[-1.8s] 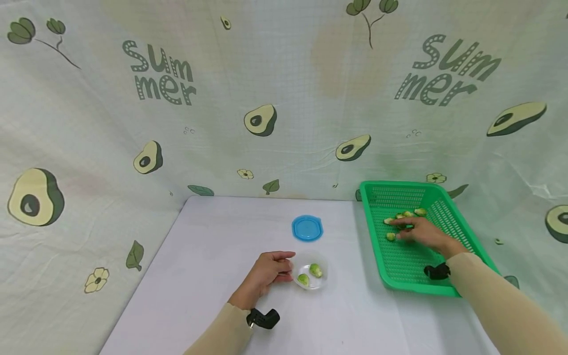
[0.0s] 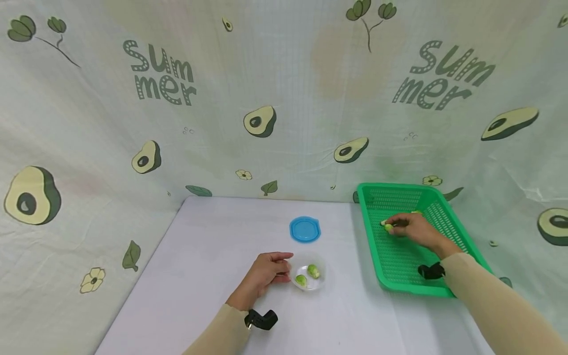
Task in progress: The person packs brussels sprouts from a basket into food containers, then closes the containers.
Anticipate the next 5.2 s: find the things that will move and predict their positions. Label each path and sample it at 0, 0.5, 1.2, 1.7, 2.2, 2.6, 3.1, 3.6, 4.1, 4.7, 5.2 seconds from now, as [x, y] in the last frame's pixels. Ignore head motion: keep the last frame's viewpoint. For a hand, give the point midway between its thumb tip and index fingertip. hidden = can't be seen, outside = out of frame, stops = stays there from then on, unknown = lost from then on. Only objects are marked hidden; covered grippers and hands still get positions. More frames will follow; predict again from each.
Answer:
small round brussels sprout: [389, 228] [388, 217] [384, 218] [378, 219] [372, 218] [366, 221] [360, 224] [347, 232] [331, 242] [317, 256] [308, 258]
right hand: [392, 229] [392, 220] [388, 220] [381, 221] [376, 221] [370, 223] [364, 227] [351, 235] [334, 246] [318, 259] [308, 262]

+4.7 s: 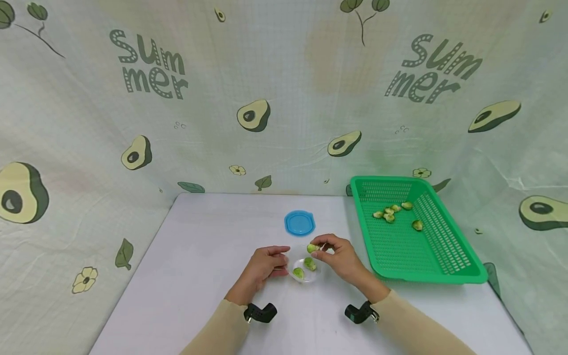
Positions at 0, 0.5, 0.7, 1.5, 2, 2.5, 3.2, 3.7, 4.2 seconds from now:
small round brussels sprout: [312, 248] [304, 251] [303, 252] [300, 255] [299, 256] [298, 260] stops
right hand: [313, 252] [304, 255] [303, 256] [299, 260] [299, 261] [300, 260] [300, 257] [305, 252] [321, 243]

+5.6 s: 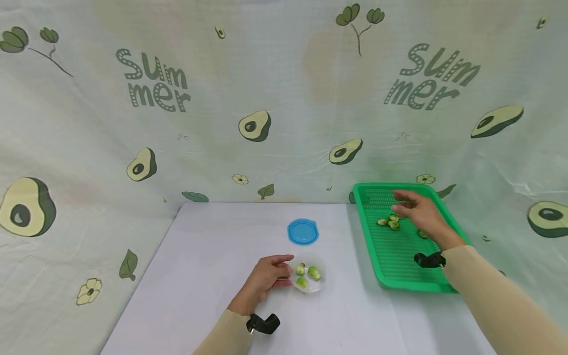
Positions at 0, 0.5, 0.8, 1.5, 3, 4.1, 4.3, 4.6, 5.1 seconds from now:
leafy green brussels sprout: [394, 225] [394, 225] [393, 224] [393, 227] [393, 214] [387, 212] [381, 215] [370, 219] [354, 229]
right hand: [398, 199] [402, 215] [400, 220] [400, 227] [400, 216] [394, 216] [388, 217] [378, 222] [361, 231]

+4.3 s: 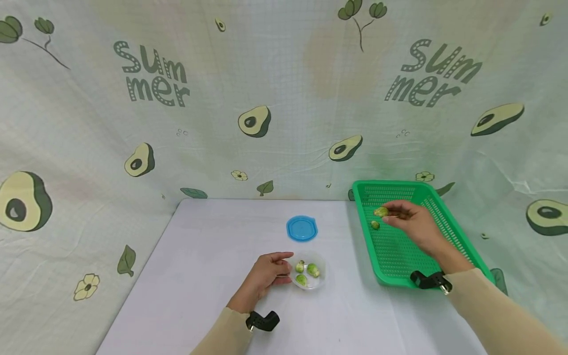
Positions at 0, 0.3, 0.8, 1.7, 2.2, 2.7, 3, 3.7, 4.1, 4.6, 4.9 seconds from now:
leafy green brussels sprout: [381, 212] [370, 216] [354, 226] [321, 259] [317, 267] [315, 271] [315, 271] [314, 281] stops
right hand: [388, 215] [378, 219] [361, 228] [325, 263] [321, 272] [317, 275] [318, 275] [319, 276] [318, 275] [320, 273] [322, 264]

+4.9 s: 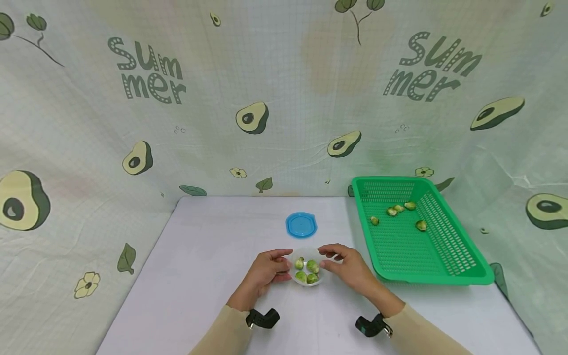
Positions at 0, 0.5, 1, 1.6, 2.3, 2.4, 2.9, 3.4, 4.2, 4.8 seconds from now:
pale tapered brussels sprout: [375, 221] [375, 221] [375, 221] [375, 221] [375, 221] [375, 221] [373, 220] [373, 220] [375, 216] [382, 207]
right hand: [321, 260] [329, 253] [364, 225] [384, 197] [378, 207] [378, 209] [377, 215] [376, 221] [379, 218] [388, 209]

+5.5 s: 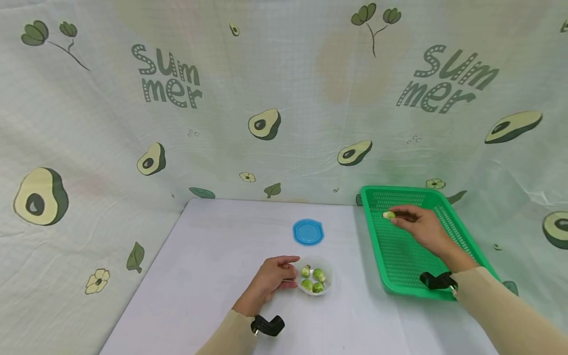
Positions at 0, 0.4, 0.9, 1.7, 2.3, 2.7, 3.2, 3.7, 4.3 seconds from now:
pale tapered brussels sprout: [389, 215] [382, 217] [371, 223] [344, 239] [323, 259] [315, 278] stops
right hand: [396, 217] [390, 221] [379, 226] [351, 243] [328, 263] stops

